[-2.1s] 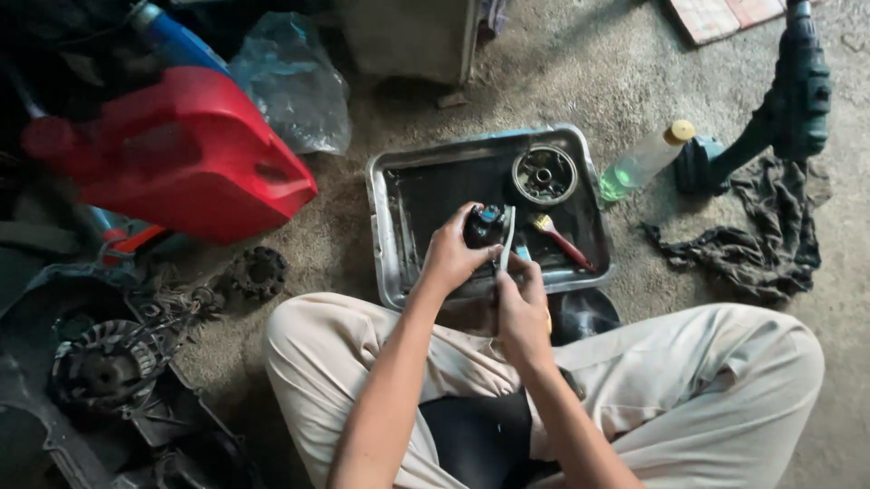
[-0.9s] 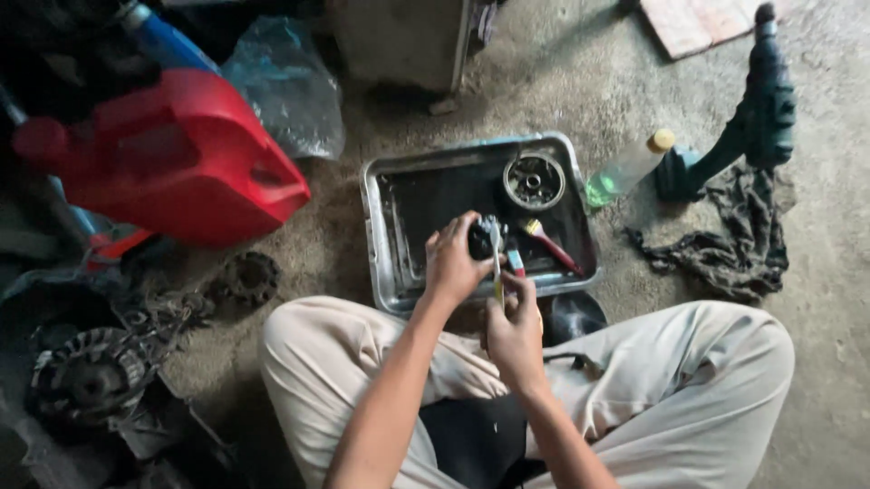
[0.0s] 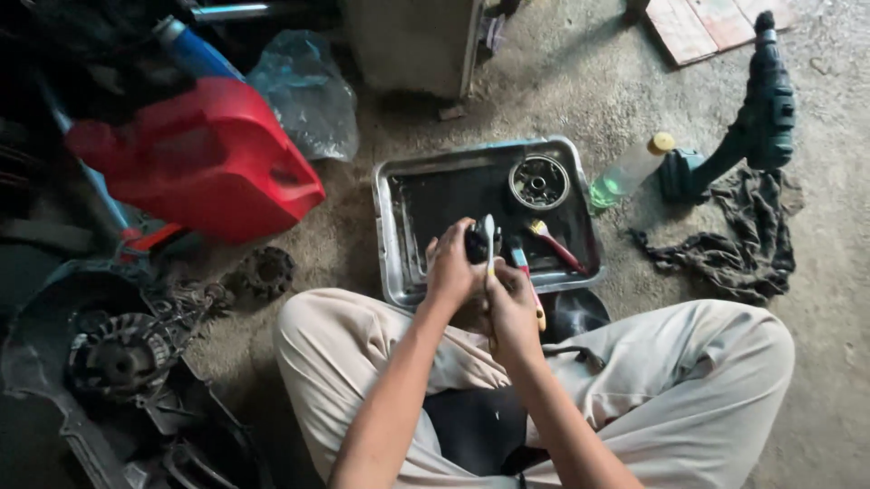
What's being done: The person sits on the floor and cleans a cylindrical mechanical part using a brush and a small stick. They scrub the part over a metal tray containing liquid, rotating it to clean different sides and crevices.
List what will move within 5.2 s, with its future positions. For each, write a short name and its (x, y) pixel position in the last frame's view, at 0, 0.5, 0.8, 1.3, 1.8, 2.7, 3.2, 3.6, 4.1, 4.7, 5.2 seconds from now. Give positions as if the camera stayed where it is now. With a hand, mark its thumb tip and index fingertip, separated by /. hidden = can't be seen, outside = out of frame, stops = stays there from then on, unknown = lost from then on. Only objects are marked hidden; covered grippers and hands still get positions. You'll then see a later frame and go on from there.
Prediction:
cylindrical starter motor with cable: (480, 243) (489, 241) (491, 239) (491, 235) (487, 249) (487, 247) (488, 255) (483, 265) (486, 262) (469, 259) (450, 237)
white and yellow toothbrush: (489, 274) (490, 266) (483, 281) (485, 259) (526, 274) (517, 289) (505, 287) (516, 312) (551, 265) (537, 266) (522, 242)
left hand: (501, 264)/(472, 224) (500, 264)/(474, 224) (505, 258)/(477, 220) (503, 263)/(479, 224) (507, 272)/(487, 226) (504, 267)/(477, 225) (508, 274)/(481, 230) (502, 280)/(477, 237) (503, 291)/(486, 244) (490, 277)/(475, 235) (452, 230)/(444, 223)
right hand: (487, 289)/(488, 280) (492, 282)/(488, 271) (482, 288)/(484, 280) (495, 281)/(496, 270) (541, 280)/(550, 292) (524, 295)/(534, 293) (512, 295)/(525, 299) (529, 310)/(536, 299) (554, 273)/(554, 261) (550, 268)/(555, 262) (534, 250)/(528, 252)

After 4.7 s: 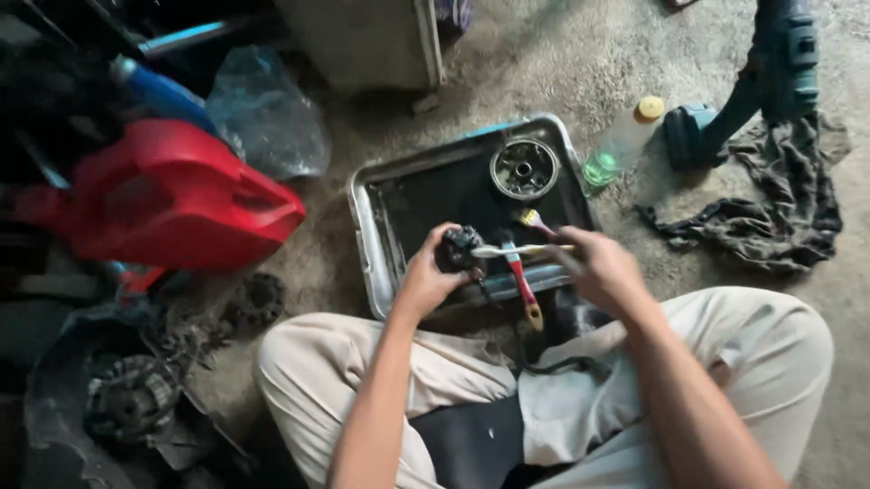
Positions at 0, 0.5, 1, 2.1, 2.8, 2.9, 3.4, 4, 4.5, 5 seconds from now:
cylindrical starter motor with cable: (458, 250) (443, 224) (418, 229) (433, 231) (418, 216) (417, 224) (408, 184) (385, 185) (445, 162) (519, 154)
white and yellow toothbrush: (534, 250) (515, 225) (486, 246) (474, 259) (581, 228) (613, 206) (576, 200) (570, 211) (591, 181) (628, 165)
left hand: (482, 268)/(463, 223) (442, 218)/(437, 208) (394, 212)/(428, 206) (397, 213)/(408, 210) (385, 198)/(403, 198) (385, 191)/(397, 192) (417, 164)/(380, 165) (398, 172)/(361, 168) (447, 140)/(441, 150) (533, 133)/(513, 136)
right hand: (548, 253)/(556, 243) (528, 234)/(525, 234) (497, 265)/(496, 255) (476, 304)/(476, 276) (583, 260)/(583, 229) (613, 234)/(618, 213) (587, 220)/(584, 195) (579, 234)/(577, 210) (595, 205)/(597, 180) (622, 193)/(632, 166)

